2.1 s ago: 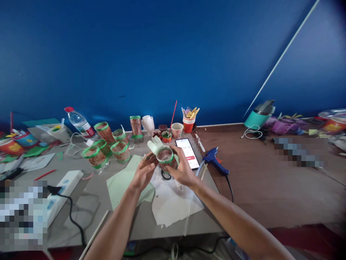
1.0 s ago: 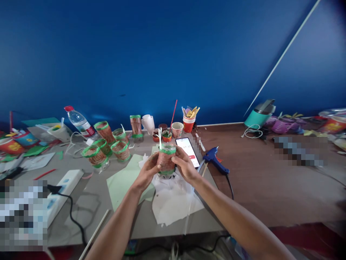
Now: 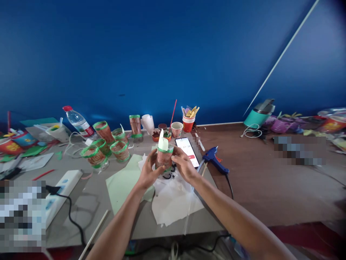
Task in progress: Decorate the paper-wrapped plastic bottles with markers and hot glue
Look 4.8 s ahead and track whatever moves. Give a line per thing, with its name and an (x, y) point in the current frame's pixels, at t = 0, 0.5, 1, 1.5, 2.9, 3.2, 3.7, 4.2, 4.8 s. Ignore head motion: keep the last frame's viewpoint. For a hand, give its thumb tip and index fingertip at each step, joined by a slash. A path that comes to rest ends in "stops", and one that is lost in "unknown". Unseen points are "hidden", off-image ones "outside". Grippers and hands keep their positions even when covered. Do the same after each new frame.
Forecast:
brown paper-wrapped bottle with green trim and pale paper ears: (164, 157) (158, 153) (156, 153) (155, 153) stops
left hand: (165, 165)/(158, 149) (161, 161)/(150, 148) (160, 161)/(150, 148) (159, 161)/(149, 149) (159, 161)/(149, 149) stops
right hand: (172, 157)/(168, 146) (171, 157)/(170, 146) (170, 157)/(169, 147) (170, 158)/(169, 147) (168, 161)/(163, 159) (167, 162)/(164, 163) (166, 164)/(163, 166) (165, 162)/(163, 165) (167, 161)/(163, 154)

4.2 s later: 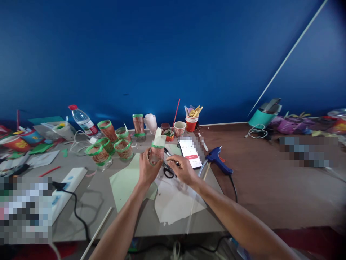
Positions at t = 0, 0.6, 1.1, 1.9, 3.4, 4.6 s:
right hand: (168, 161)/(166, 164) (170, 160)/(166, 154) (172, 157)/(168, 156) (172, 157)/(165, 155) (170, 164)/(168, 160) (169, 168)/(169, 167)

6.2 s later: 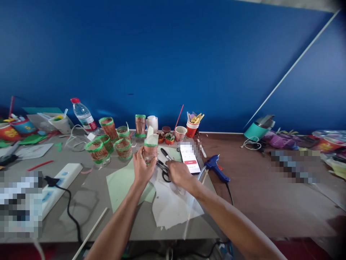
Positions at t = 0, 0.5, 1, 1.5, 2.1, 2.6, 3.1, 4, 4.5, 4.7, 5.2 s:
brown paper-wrapped bottle with green trim and pale paper ears: (150, 152) (148, 151) (149, 151) (148, 151) (150, 151) (157, 154) (148, 148) (153, 150) (155, 152) (155, 152) (157, 154)
black-handled scissors: (164, 170) (164, 170) (164, 171) (167, 170) (176, 163) (178, 157) (170, 162) (162, 178) (164, 182) stops
left hand: (154, 157)/(145, 147) (153, 156)/(145, 147) (154, 156)/(145, 147) (152, 156)/(145, 147) (153, 157)/(146, 148) (159, 159)/(153, 150) (146, 152)/(145, 144) (150, 155)/(149, 146) (154, 157)/(151, 147) (155, 158)/(151, 147) (157, 159)/(153, 148)
right hand: (171, 171)/(168, 169) (172, 166)/(169, 164) (168, 174)/(167, 172) (170, 173)/(168, 171) (175, 164)/(168, 161) (172, 154)/(172, 152) (170, 169)/(173, 152) (162, 188)/(165, 178) (176, 178)/(174, 170) (206, 168)/(207, 160) (215, 171)/(216, 166)

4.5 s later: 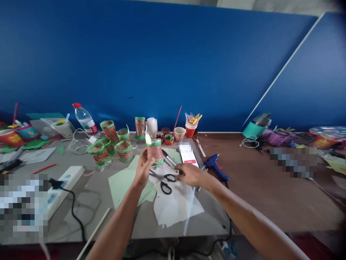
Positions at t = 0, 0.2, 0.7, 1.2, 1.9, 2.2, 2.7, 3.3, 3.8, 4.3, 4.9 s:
brown paper-wrapped bottle with green trim and pale paper ears: (155, 152) (155, 153) (157, 154) (156, 154) (159, 156) (161, 158) stops
blue hot glue gun: (212, 163) (210, 161) (210, 161) (223, 146) (193, 151) (185, 159) stops
thin wooden stick: (203, 177) (203, 177) (203, 177) (206, 157) (183, 175) stops
left hand: (153, 157)/(150, 148) (154, 158)/(150, 148) (156, 159)/(152, 149) (155, 160)/(153, 149) (157, 160)/(156, 151) (160, 161)/(160, 152) (161, 164)/(161, 153) (162, 165)/(161, 154) (162, 164)/(160, 153) (160, 162)/(158, 152) (165, 162)/(160, 153)
right hand: (175, 177)/(173, 170) (205, 167)/(206, 159) (213, 170)/(214, 165) (221, 157)/(215, 153) (189, 159)/(185, 158) (181, 166)/(177, 168) (181, 164)/(181, 171) (180, 165)/(181, 174) stops

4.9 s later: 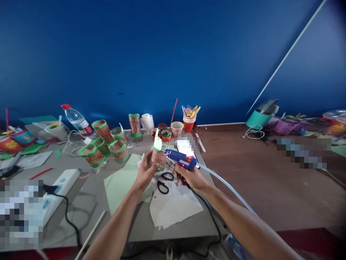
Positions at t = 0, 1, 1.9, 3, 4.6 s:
blue hot glue gun: (181, 159) (182, 160) (184, 157) (184, 156) (209, 166)
left hand: (160, 162)/(156, 152) (158, 161)/(153, 151) (156, 161)/(154, 150) (150, 158)/(150, 150) (157, 162)/(152, 150)
right hand: (174, 165)/(177, 174) (177, 165)/(176, 169) (184, 162)/(175, 166) (179, 161)/(176, 161) (159, 156)/(163, 145)

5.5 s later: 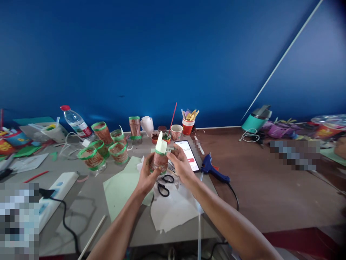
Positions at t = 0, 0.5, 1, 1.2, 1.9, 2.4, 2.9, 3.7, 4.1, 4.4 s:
brown paper-wrapped bottle with green trim and pale paper ears: (161, 160) (162, 161) (162, 161) (161, 161) (162, 162) (163, 163) (161, 164) (154, 158) (155, 159) (156, 160)
left hand: (161, 166)/(156, 154) (162, 168)/(158, 154) (162, 167)/(157, 154) (162, 168)/(158, 154) (163, 167)/(158, 154) (163, 168)/(159, 155) (158, 168)/(158, 155) (146, 161)/(149, 158) (147, 163)/(151, 156) (148, 165)/(152, 158)
right hand: (167, 152)/(170, 143) (165, 153)/(167, 146) (169, 151)/(169, 147) (167, 152)/(166, 148) (168, 154)/(167, 146) (165, 154)/(163, 151) (164, 155)/(162, 155) (172, 149)/(175, 164) (164, 157)/(166, 161) (169, 152)/(166, 157)

